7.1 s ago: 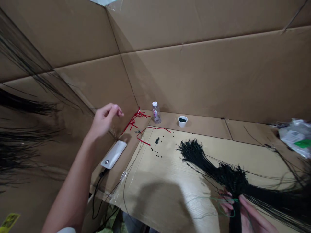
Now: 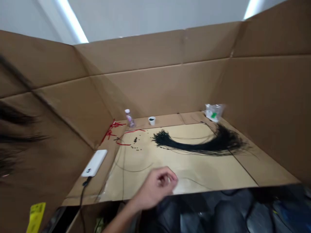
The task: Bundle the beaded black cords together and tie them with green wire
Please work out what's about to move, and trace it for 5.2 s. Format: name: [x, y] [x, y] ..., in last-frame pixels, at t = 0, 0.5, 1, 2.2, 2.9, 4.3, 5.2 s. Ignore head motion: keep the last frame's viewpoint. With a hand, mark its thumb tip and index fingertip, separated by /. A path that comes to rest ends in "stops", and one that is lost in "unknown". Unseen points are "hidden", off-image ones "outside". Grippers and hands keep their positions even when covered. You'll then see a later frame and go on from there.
bundle of beaded black cords with green tie: hidden hidden [162, 144] [160, 149] [164, 150] [162, 152] [165, 153]
single thin black cord: hidden hidden hidden hidden hidden [161, 171] [147, 160]
left hand: [177, 181]/[177, 182] [96, 120]/[94, 121] unknown

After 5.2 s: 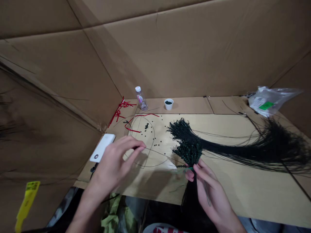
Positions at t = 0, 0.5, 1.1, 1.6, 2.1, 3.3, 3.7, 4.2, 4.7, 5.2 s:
bundle of beaded black cords with green tie: [192, 163] [197, 163] [199, 164] [196, 164] [197, 157] [190, 154] [190, 155] [189, 157] [188, 159] [189, 161]
single thin black cord: [158, 153] [141, 129] [122, 113] [122, 132] [123, 152] stops
left hand: [144, 149]/[146, 150] [91, 103]/[93, 102] [48, 52]/[41, 54] unknown
right hand: [193, 164]/[195, 163] [201, 167]/[203, 166] [202, 169]/[201, 167] [199, 167]/[201, 166] [201, 159]/[200, 157] [192, 156]/[193, 154] [192, 157]/[190, 153] [191, 159]/[189, 154] [191, 163]/[189, 159] [191, 163]/[190, 160]

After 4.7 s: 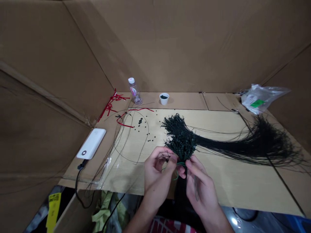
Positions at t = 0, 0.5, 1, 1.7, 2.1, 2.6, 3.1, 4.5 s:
bundle of beaded black cords with green tie: [183, 157] [183, 158] [183, 159] [185, 162] [186, 163] [186, 163] [187, 163] [184, 161]
left hand: [177, 154]/[174, 156] [173, 154]/[171, 158] [173, 152]/[171, 154] [174, 154]/[170, 152] [175, 158]/[171, 164] [179, 156]/[175, 156] [176, 159]/[173, 166] [179, 162]/[180, 163]
right hand: [185, 160]/[184, 156] [186, 161]/[185, 157] [186, 163]/[186, 160] [188, 164]/[192, 174] [190, 164]/[192, 167] unknown

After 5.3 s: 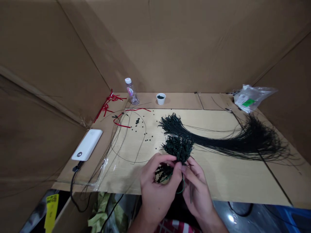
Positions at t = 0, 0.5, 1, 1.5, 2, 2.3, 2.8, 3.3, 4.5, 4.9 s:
left hand: [175, 162]/[176, 160] [170, 169]/[172, 172] [178, 163]/[177, 166] [173, 159]/[171, 158] [176, 160]/[174, 160] [173, 162]/[170, 163] [173, 155]/[170, 155] [171, 158]/[168, 163] [172, 158]/[168, 159] [168, 161]/[163, 164]
right hand: [182, 164]/[182, 154] [182, 164]/[181, 155] [183, 164]/[184, 155] [182, 164]/[181, 160] [182, 164]/[185, 169] [182, 165]/[185, 167] [183, 167]/[188, 171] [183, 165]/[187, 173] [180, 166]/[184, 172] [179, 167]/[183, 171]

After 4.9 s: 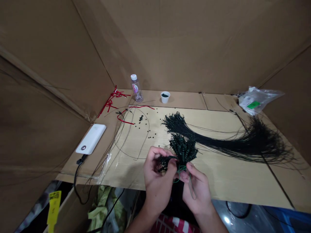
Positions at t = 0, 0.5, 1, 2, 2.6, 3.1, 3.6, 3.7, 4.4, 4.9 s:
bundle of beaded black cords with green tie: [182, 160] [182, 160] [183, 162] [184, 163] [185, 165] stops
left hand: [173, 157]/[168, 159] [177, 153]/[174, 156] [174, 156]/[171, 159] [173, 156]/[169, 160] [179, 154]/[175, 157] [176, 156]/[171, 150] [176, 154]/[173, 161] [178, 155]/[174, 157] [173, 158]/[172, 161] [176, 155]/[172, 158]
right hand: [184, 163]/[187, 167] [186, 164]/[189, 168] [187, 164]/[188, 167] [187, 167]/[189, 172] [188, 169]/[191, 176] [189, 171]/[194, 181] [187, 169]/[191, 177] [187, 170]/[191, 177] [187, 169]/[191, 178] [187, 171]/[191, 180]

